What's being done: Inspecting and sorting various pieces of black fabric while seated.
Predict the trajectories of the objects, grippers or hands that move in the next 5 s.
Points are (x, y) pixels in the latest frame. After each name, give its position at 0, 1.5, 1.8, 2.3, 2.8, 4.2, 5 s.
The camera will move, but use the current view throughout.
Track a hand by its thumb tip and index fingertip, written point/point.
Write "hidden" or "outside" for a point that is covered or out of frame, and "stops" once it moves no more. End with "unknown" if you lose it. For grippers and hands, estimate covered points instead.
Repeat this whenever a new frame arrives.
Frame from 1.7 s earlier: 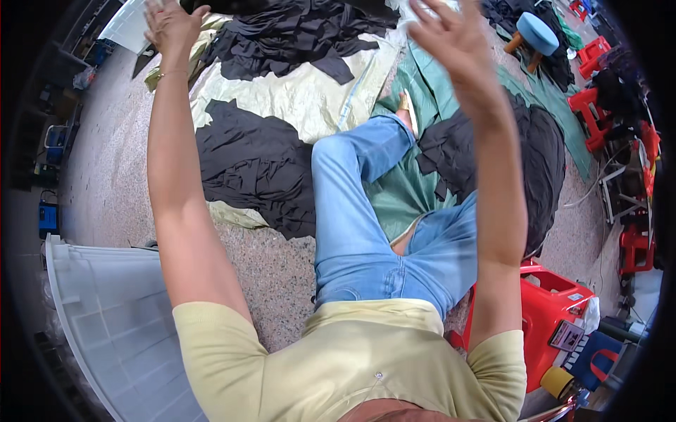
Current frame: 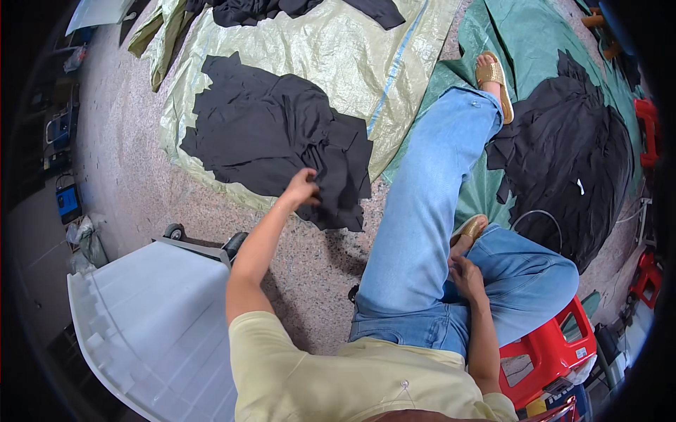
stack of black garments: (280, 137) (239, 169) (158, 255) (465, 305) (410, 255) (454, 359) (454, 359)
small black fabric piece: hidden hidden hidden (257, 212) (257, 212) (192, 234) hidden
left hand: (318, 189)/(313, 171) (185, 172)/(163, 163) (95, 238)/(77, 227) (505, 339)/(550, 322) (345, 200)/(343, 180) (165, 288)/(165, 279) (409, 299)/(410, 296)
right hand: (451, 271)/(454, 259) (451, 263)/(454, 251) (471, 272)/(475, 256) (571, 313)/(581, 300) (466, 281)/(478, 261) (462, 278)/(470, 262) (490, 266)/(491, 259)

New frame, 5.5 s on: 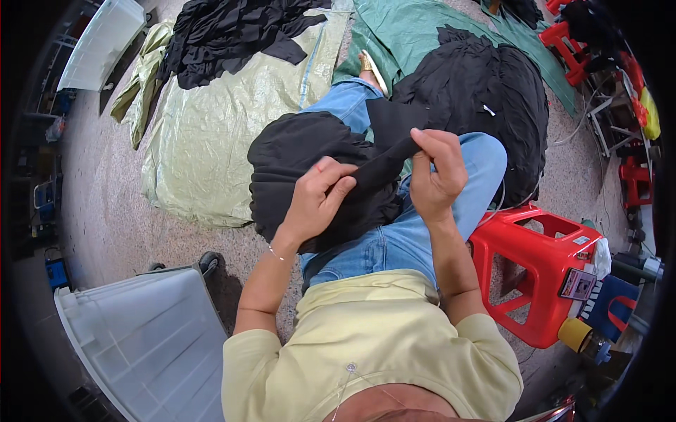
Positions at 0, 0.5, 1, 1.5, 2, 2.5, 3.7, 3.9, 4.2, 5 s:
black button shirt: (364, 174) (376, 196) (346, 199) (342, 196) (335, 194) (334, 195) (335, 201) (335, 200) (333, 197) (345, 206)
left hand: (351, 181)/(350, 172) (371, 179)/(365, 179) (360, 161)/(354, 167) (368, 193)/(363, 196) (369, 212)/(368, 217) (369, 224)/(366, 218) (370, 222)/(367, 215) (367, 221)/(363, 220) (356, 204)/(362, 213) (356, 160)/(361, 165)
right hand: (420, 144)/(416, 132) (435, 137)/(443, 118) (368, 209)/(380, 200) (376, 216)/(378, 208) (377, 222)/(379, 215) (379, 222)/(383, 216) (377, 210)/(377, 212) (371, 213)/(370, 214) (373, 218)/(372, 215) (367, 220)/(369, 217)

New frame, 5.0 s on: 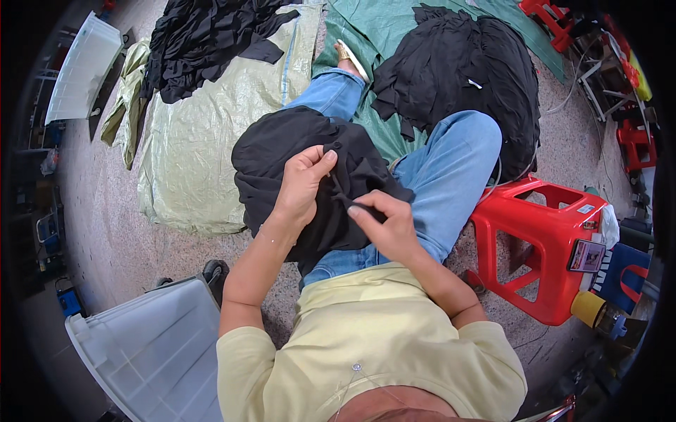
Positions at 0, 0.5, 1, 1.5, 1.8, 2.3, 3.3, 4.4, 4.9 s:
black button shirt: (327, 200) (332, 197) (317, 196) (316, 193) (317, 192) (315, 194) (314, 195) (306, 198) (313, 202)
left hand: (333, 151)/(339, 156) (335, 159)/(343, 160) (345, 195)/(340, 196) (350, 205)/(350, 210) (348, 206)/(350, 211) (349, 215)/(346, 216) (342, 210)/(344, 212) (352, 216)/(352, 219) (347, 221)/(349, 227)
right hand: (352, 211)/(354, 208) (370, 208)/(372, 202) (361, 218)/(363, 209) (363, 212)/(364, 206) (362, 218)/(362, 209) (363, 218)/(361, 212) (359, 228)/(361, 219) (364, 221)/(363, 216) (364, 227)/(361, 221)

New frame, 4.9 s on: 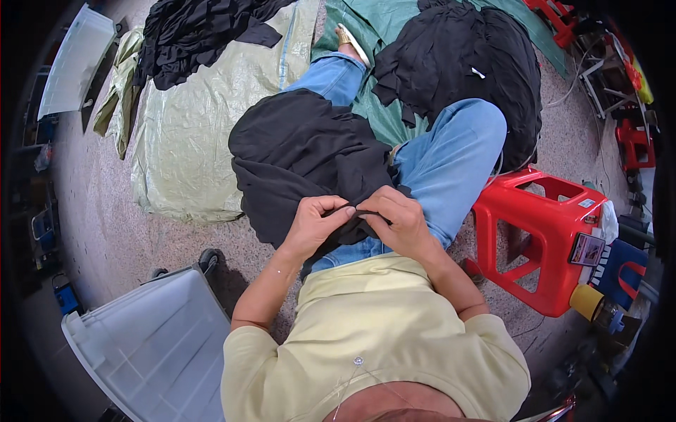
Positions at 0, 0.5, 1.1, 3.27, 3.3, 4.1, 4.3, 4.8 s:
left hand: (351, 206)/(353, 213) (358, 222)/(354, 213) (354, 211)/(353, 210) (359, 184)/(360, 184) (360, 186)/(361, 187) (358, 198)/(362, 201) (360, 200)/(363, 206) (362, 207)/(353, 213)
right hand: (368, 213)/(365, 207) (367, 214)/(366, 208) (363, 206)/(364, 206) (374, 201)/(374, 195) (377, 200)/(377, 194) (372, 208)/(374, 200) stops

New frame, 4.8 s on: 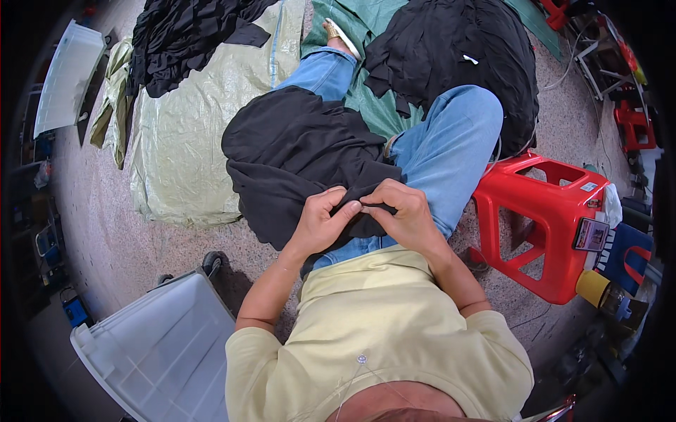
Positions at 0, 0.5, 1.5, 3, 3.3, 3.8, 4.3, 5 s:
black button shirt: (309, 185) (310, 188) (312, 180) (309, 191) (306, 189) (446, 274) outside hidden
left hand: (359, 203)/(350, 209) (346, 204)/(344, 210) (351, 197)/(347, 203) (351, 206)/(354, 208) (354, 197)/(355, 199) (371, 297)/(394, 220) unknown
right hand: (369, 209)/(369, 200) (357, 214)/(359, 203) (364, 215)/(362, 207) (362, 207)/(364, 206) (351, 217)/(362, 204) (495, 232)/(498, 216) outside (383, 150)/(376, 133)

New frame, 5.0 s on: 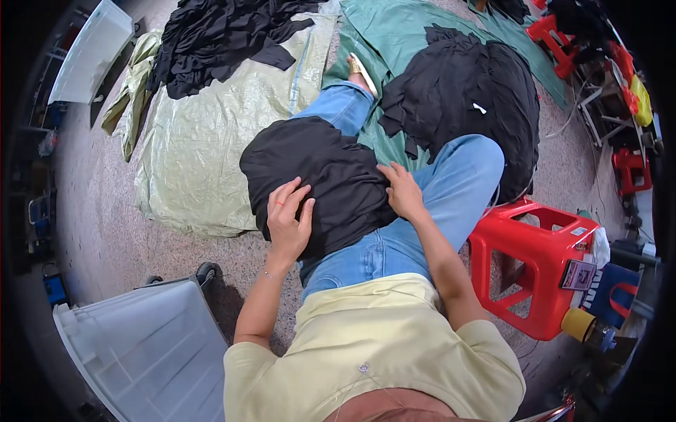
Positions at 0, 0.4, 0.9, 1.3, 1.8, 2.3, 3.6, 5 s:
black button shirt: (322, 185) (332, 186) (343, 197) (340, 200) (348, 166) (331, 199) (337, 203) (331, 205)
left hand: (311, 201)/(308, 189) (318, 187)/(317, 183) (327, 200)/(320, 192) (330, 212)/(327, 200) (348, 206)/(340, 188) (332, 188)/(328, 190) (348, 215)/(350, 219) (353, 232)/(353, 229)
right hand: (389, 189)/(384, 172) (368, 166)/(354, 149) (375, 257)/(371, 253) (386, 205)/(383, 200) (418, 120)/(410, 111) (348, 206)/(354, 199) (368, 226)/(366, 217) (361, 224)/(363, 222)

